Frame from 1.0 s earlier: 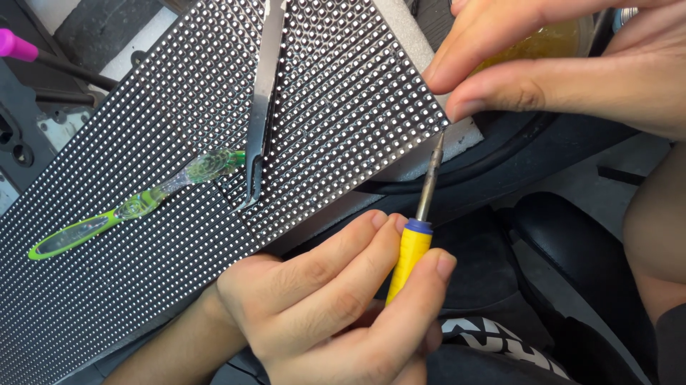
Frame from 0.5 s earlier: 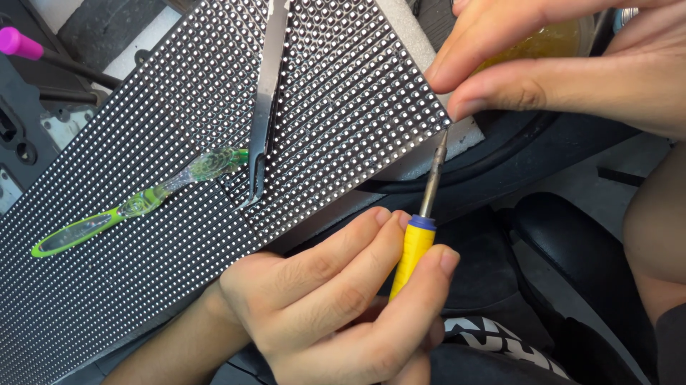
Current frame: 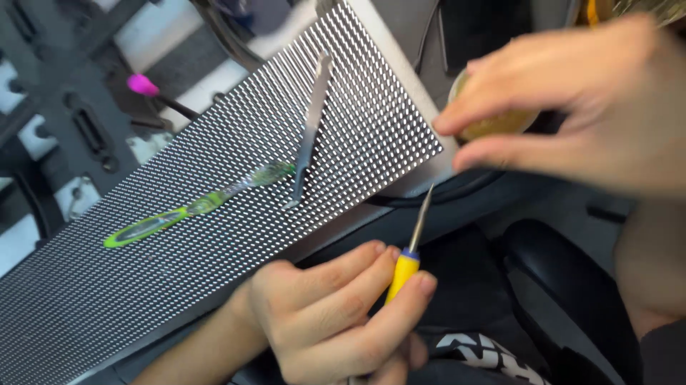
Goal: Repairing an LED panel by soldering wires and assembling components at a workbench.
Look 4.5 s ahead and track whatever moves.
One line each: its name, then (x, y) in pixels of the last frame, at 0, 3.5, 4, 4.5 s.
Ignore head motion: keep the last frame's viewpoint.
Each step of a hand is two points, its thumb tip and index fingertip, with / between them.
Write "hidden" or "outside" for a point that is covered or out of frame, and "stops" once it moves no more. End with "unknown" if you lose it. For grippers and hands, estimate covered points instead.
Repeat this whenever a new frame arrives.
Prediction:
yellow and blue soldering iron: (404, 274) outside hidden hidden
left hand: (422, 352)/(406, 314) outside unknown

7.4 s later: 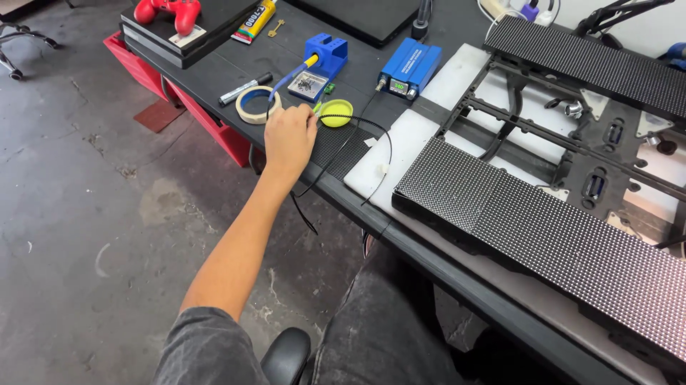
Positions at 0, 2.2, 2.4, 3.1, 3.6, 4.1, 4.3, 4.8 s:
left hand: (313, 117)/(311, 121) (597, 297)/(628, 214) (606, 314)/(648, 224) (548, 288)/(625, 233) (590, 252)/(620, 244) (611, 293)/(621, 248) (616, 262)/(622, 253) (629, 256)/(629, 258)

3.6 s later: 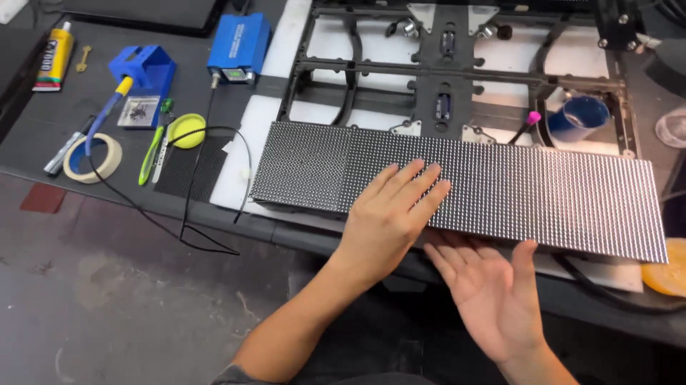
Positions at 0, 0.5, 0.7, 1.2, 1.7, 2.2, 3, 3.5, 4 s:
left hand: (423, 202)/(446, 184) (452, 236)/(449, 186) (449, 202)/(452, 190) (456, 192)/(454, 196) outside outside outside outside (450, 250)/(473, 213)
right hand: (534, 241)/(488, 269) (545, 256)/(472, 246) (539, 262)/(482, 255) (548, 283)/(506, 259) (522, 309)/(487, 290) (547, 325)/(513, 291) (544, 326)/(522, 293) (539, 321)/(519, 281) (551, 288)/(524, 256)

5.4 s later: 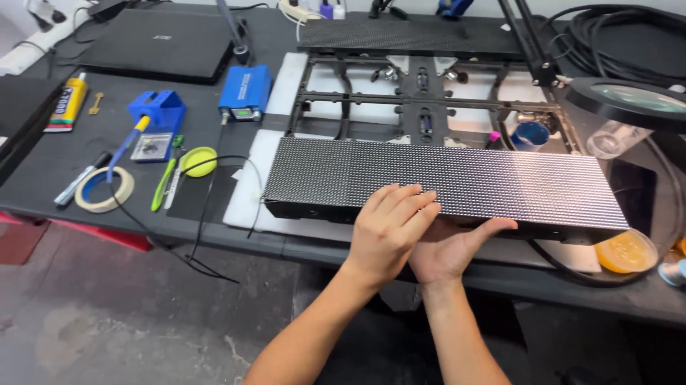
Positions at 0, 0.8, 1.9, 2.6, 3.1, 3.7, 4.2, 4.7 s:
long LED panel: (439, 184) (451, 189) (425, 186) (399, 181) (393, 180) (390, 181) (385, 180) (381, 180)
left hand: (426, 217)/(437, 206) (474, 291)/(470, 300) (309, 216)/(280, 190) (265, 205)/(251, 206) (257, 205)/(247, 211) stops
right hand: (511, 224)/(448, 184) (495, 226)/(454, 187) (466, 231)/(417, 168) (447, 219)/(420, 153) (445, 215)/(417, 150) (437, 211)/(410, 148) (427, 215)/(404, 156) (421, 217)/(414, 161)

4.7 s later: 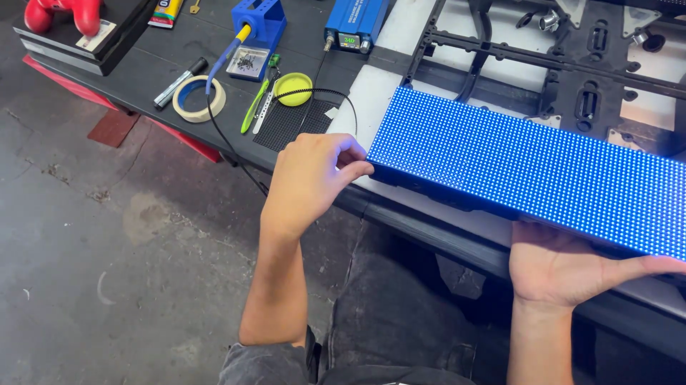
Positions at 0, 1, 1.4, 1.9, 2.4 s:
long LED panel: (557, 175) (572, 186) (524, 179) (524, 179) (504, 166)
left hand: (371, 169)/(364, 166) (369, 167)/(361, 171) (361, 168)/(353, 172) (351, 169)/(348, 174) (307, 137)/(298, 147)
right hand: (673, 267)/(613, 161) (662, 251)/(563, 199) (563, 346)/(531, 317) (393, 213)/(386, 166) (359, 173)/(352, 158)

